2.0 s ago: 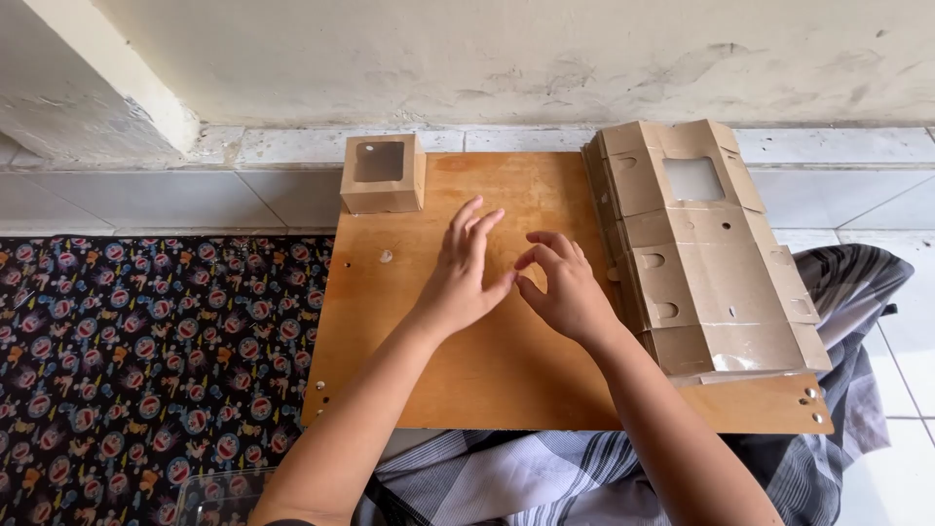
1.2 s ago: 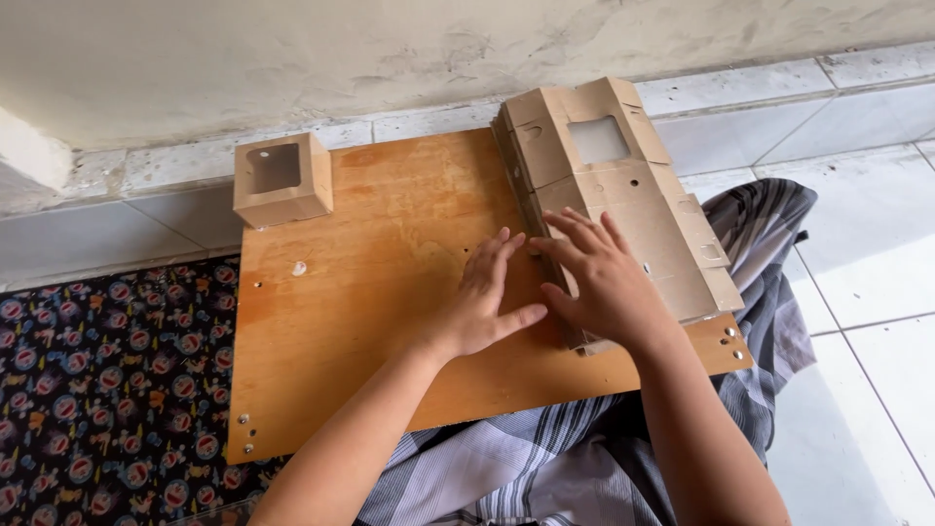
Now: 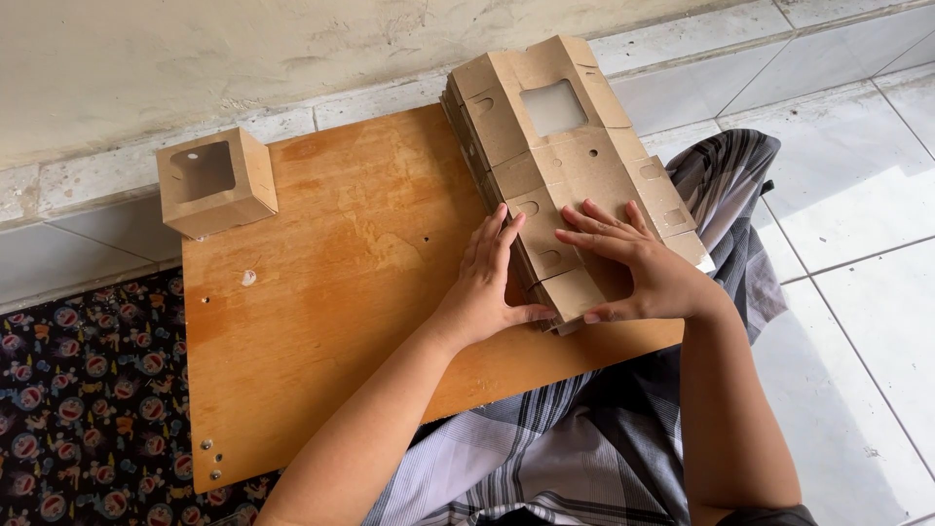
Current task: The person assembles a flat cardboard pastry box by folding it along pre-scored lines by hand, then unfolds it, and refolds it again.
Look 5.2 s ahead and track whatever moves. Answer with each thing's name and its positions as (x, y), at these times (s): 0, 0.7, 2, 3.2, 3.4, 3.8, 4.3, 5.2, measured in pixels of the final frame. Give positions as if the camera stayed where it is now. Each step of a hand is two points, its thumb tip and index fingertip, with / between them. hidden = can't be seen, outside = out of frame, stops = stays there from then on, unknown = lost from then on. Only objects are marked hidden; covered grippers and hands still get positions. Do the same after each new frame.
left hand: (561, 318)/(523, 211) (549, 290)/(522, 229) (535, 293)/(567, 272) (529, 294)/(550, 263) (530, 291)/(527, 259) (529, 294)/(553, 256) (527, 297)/(552, 260) (526, 299)/(557, 248)
right hand: (581, 330)/(559, 235) (636, 245)/(584, 246) (639, 233)/(589, 235) (620, 244)/(581, 238) (580, 282)/(564, 254) (639, 211)/(674, 173) (663, 188)/(682, 170) (686, 170)/(692, 151)

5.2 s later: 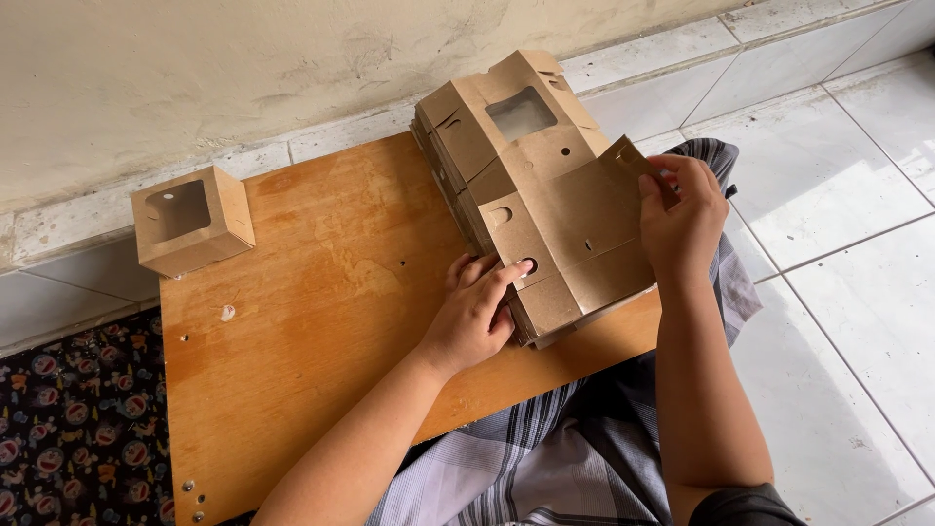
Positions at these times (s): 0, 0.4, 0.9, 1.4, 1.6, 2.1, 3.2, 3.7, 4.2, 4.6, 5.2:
flat brown cardboard box blank with window: (552, 174) (556, 171) (537, 185) (532, 167) (524, 166) (526, 174) (531, 189) (509, 172) (430, 187) (389, 207) (316, 261)
left hand: (505, 314)/(531, 262) (508, 314)/(532, 257) (498, 291)/(509, 267) (501, 258)/(492, 239) (486, 255)/(479, 239) (478, 255)/(485, 255) (490, 276)/(496, 267) (455, 257)/(464, 268) (376, 300)/(364, 255) (368, 307)/(385, 293) (328, 301)/(341, 275)
right hand: (647, 179)/(651, 162) (650, 179)/(655, 161) (635, 194)/(636, 157) (680, 163)/(634, 143) (633, 160)/(610, 156) (607, 118)/(607, 112) (582, 112)/(582, 115) (574, 96)/(563, 63) (493, 156)/(489, 85) (423, 154)/(400, 86) (310, 246)/(303, 217)

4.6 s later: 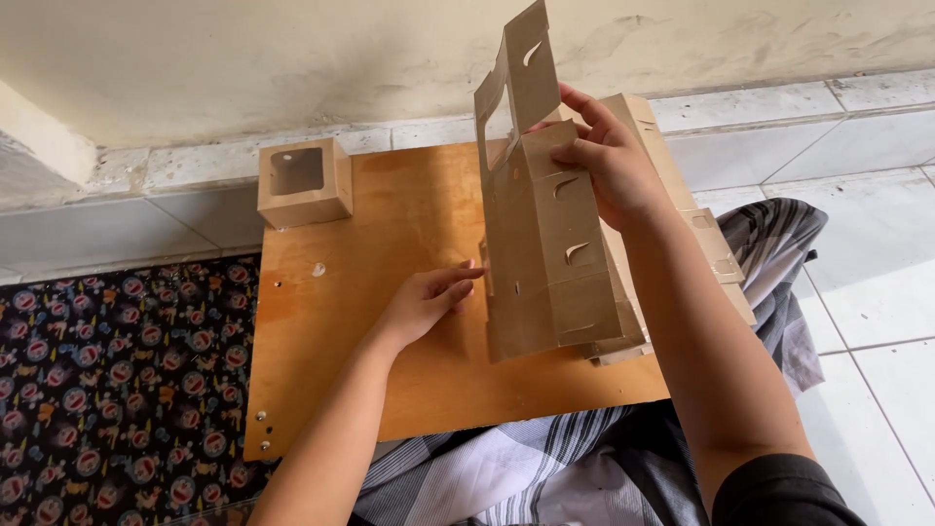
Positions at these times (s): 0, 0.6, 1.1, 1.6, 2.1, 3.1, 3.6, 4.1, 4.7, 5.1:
flat brown cardboard box blank with window: (514, 197) (423, 235) (459, 244) stops
left hand: (469, 286)/(481, 277) (418, 274)/(433, 253) (399, 242)/(411, 225) (392, 237)/(384, 207) (394, 278)/(369, 254) (439, 348)/(439, 335) (446, 358)/(442, 297) (450, 358)/(449, 289) stops
right hand: (562, 154)/(554, 90) (435, 218)/(430, 192) (445, 284)/(442, 248) (449, 300)/(449, 258) (445, 297)/(463, 275) (458, 300)/(460, 272) (459, 299)/(461, 271) (459, 295)/(460, 275) (509, 327)/(512, 279) (522, 353)/(530, 285)

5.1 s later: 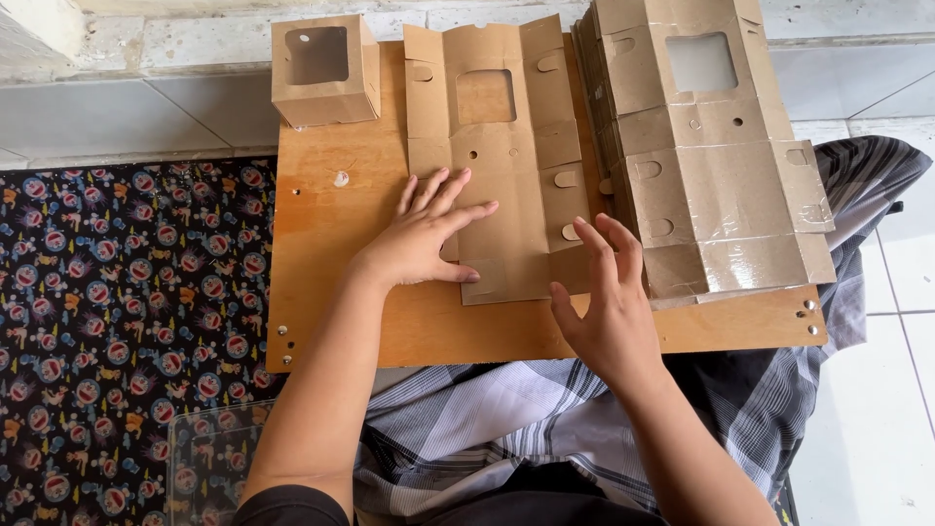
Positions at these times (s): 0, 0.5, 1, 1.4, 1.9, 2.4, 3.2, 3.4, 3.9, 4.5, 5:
left hand: (478, 286)/(486, 212) (477, 286)/(487, 212) (479, 287)/(484, 216) (479, 288)/(483, 215) (478, 286)/(492, 247) (479, 310)/(493, 244) (480, 300)/(491, 234) (479, 297)/(488, 244) (478, 298)/(485, 251) (456, 286)/(467, 259) (447, 278)/(442, 251)
right hand: (560, 289)/(580, 213) (557, 289)/(524, 241) (511, 288)/(506, 280) (513, 293)/(512, 275) (510, 297)/(512, 274) (511, 293)/(512, 271) (547, 284)/(508, 266) (547, 281)/(507, 266) (539, 281)/(512, 255) (581, 280)/(528, 226) (583, 259)/(566, 256)

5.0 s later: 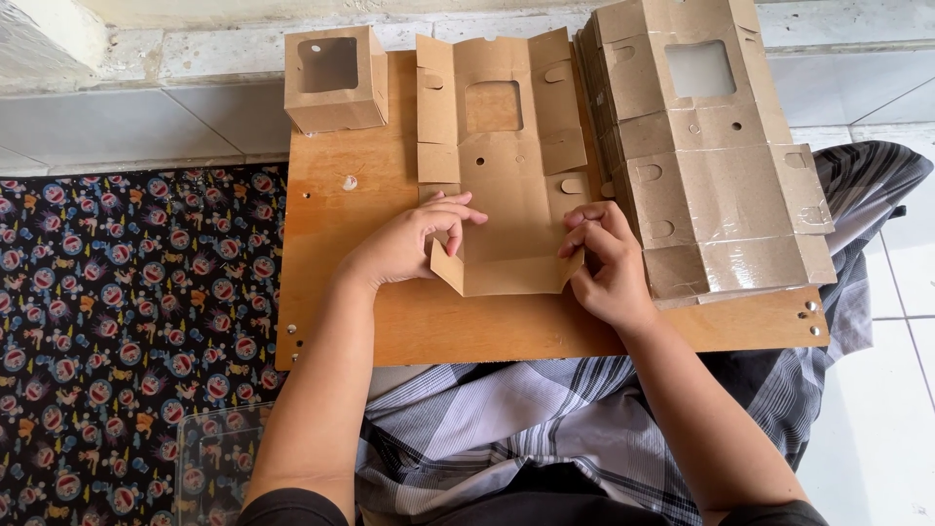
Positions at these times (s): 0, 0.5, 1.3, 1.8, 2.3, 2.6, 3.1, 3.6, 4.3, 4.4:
left hand: (450, 281)/(446, 255) (448, 268)/(436, 250) (454, 231)/(424, 242) (450, 208)/(423, 227) (450, 205)/(430, 206) (485, 234)/(480, 224) (490, 251)/(484, 236) (495, 261)/(486, 239) (480, 262)/(483, 245) (476, 263)/(480, 247)
right hand: (584, 262)/(567, 260) (586, 271)/(552, 253) (543, 238)/(556, 222) (559, 238)/(541, 244) (548, 252)/(531, 243) (543, 248)/(512, 243) (546, 248)/(513, 254) (533, 256)/(508, 261) (554, 250)/(539, 260) (555, 250)/(540, 259)

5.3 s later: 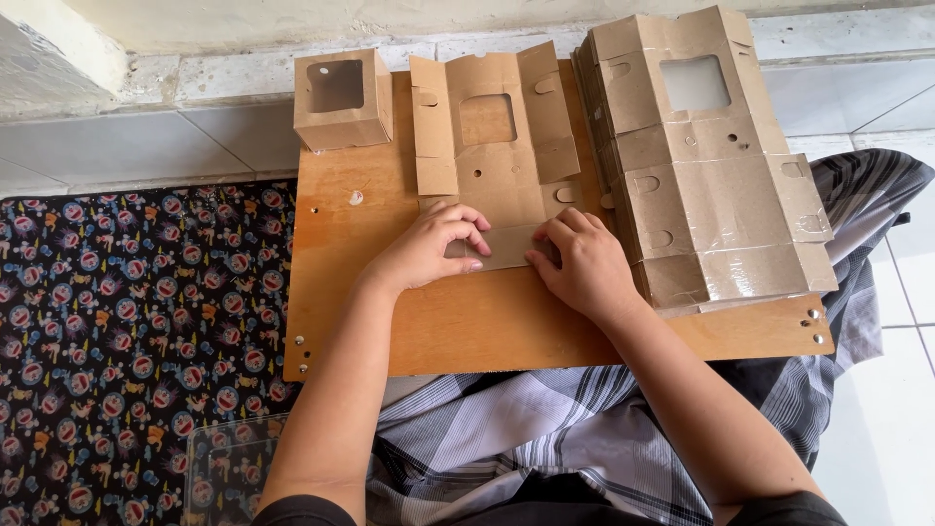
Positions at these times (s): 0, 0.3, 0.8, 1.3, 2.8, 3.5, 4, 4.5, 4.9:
left hand: (480, 272)/(480, 256) (481, 272)/(477, 257) (483, 271)/(476, 253) (467, 275)/(477, 255) (452, 255)/(477, 240) (410, 198)/(416, 198) (409, 201)/(418, 194) (406, 205)/(418, 198) (399, 204)/(410, 189)
right hand: (536, 257)/(543, 239) (528, 256)/(530, 226) (522, 259)/(534, 219) (524, 260)/(533, 222) (538, 263)/(529, 220) (537, 262)/(540, 265) (525, 280)/(541, 276) (527, 285)/(540, 200) (525, 286)/(530, 204)

